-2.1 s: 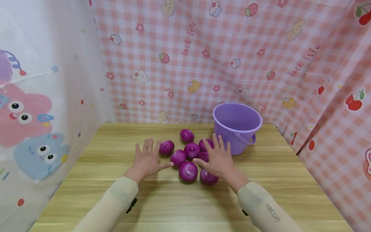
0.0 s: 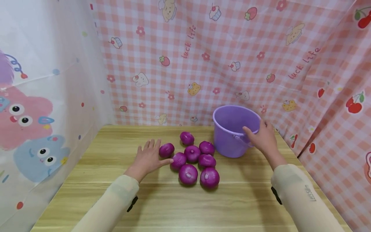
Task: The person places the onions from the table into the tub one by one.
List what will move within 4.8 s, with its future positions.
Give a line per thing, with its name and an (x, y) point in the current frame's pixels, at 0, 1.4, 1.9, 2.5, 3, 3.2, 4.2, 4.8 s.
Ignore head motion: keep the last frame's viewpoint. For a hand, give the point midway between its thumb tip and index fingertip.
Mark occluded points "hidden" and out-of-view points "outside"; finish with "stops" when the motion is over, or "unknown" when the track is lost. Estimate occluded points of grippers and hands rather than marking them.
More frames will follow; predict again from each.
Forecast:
purple onion: (166, 150) (166, 150) (166, 150) (166, 150) (166, 150) (167, 150) (165, 144) (170, 137)
left hand: (166, 148) (163, 148) (161, 146) (161, 146) (164, 147) (167, 148) (166, 144) (171, 137)

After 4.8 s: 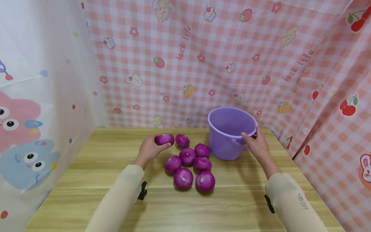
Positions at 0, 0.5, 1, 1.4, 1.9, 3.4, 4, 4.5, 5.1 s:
purple onion: (165, 140) (174, 133) (186, 126) (199, 120) (212, 116) hidden hidden hidden hidden
left hand: (166, 140) (175, 132) (187, 126) (198, 121) (212, 116) (216, 116) (206, 116) (197, 120) (183, 124)

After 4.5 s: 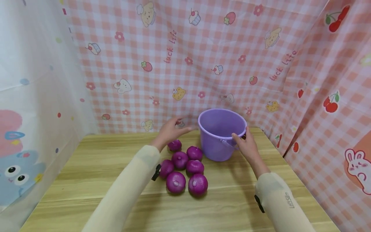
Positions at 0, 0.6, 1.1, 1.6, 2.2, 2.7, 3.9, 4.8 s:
left hand: (187, 122) (173, 127) (167, 136) (161, 148) (160, 159) (163, 163) (166, 165) (162, 161)

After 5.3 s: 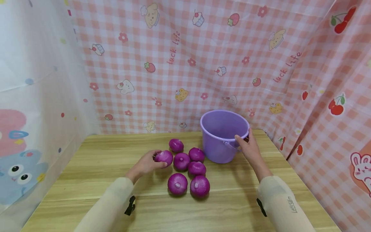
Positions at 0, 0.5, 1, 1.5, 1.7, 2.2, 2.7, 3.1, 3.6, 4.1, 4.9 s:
purple onion: (164, 159) (168, 153) (174, 147) (185, 137) (189, 133) (200, 125) (212, 122) (218, 123) (222, 130) (226, 137) hidden
left hand: (165, 155) (168, 151) (175, 144) (185, 135) (188, 131) (199, 124) (210, 122) (216, 122) (215, 121) (210, 118) (193, 116)

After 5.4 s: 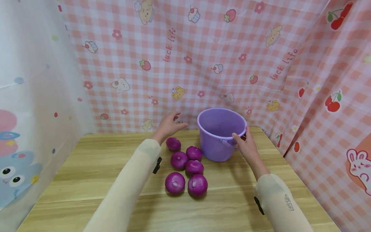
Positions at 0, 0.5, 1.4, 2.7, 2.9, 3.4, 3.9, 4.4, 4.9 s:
purple onion: (173, 144) (173, 144) (173, 144) (178, 143) (176, 143) (171, 140) (168, 136) (171, 130) (178, 125)
left hand: (183, 118) (178, 123) (173, 136) (174, 142) (172, 142) (168, 138) (165, 133) (169, 126) (174, 120)

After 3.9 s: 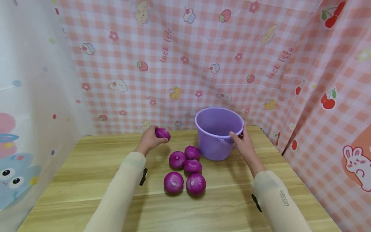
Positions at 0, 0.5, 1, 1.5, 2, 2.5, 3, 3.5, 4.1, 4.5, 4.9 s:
purple onion: (162, 135) (165, 127) (171, 121) (180, 118) (189, 113) (200, 116) (211, 129) hidden hidden hidden hidden
left hand: (163, 133) (167, 126) (172, 120) (180, 116) (188, 112) (198, 115) (206, 116) (200, 116) (185, 122) (174, 128) (171, 135)

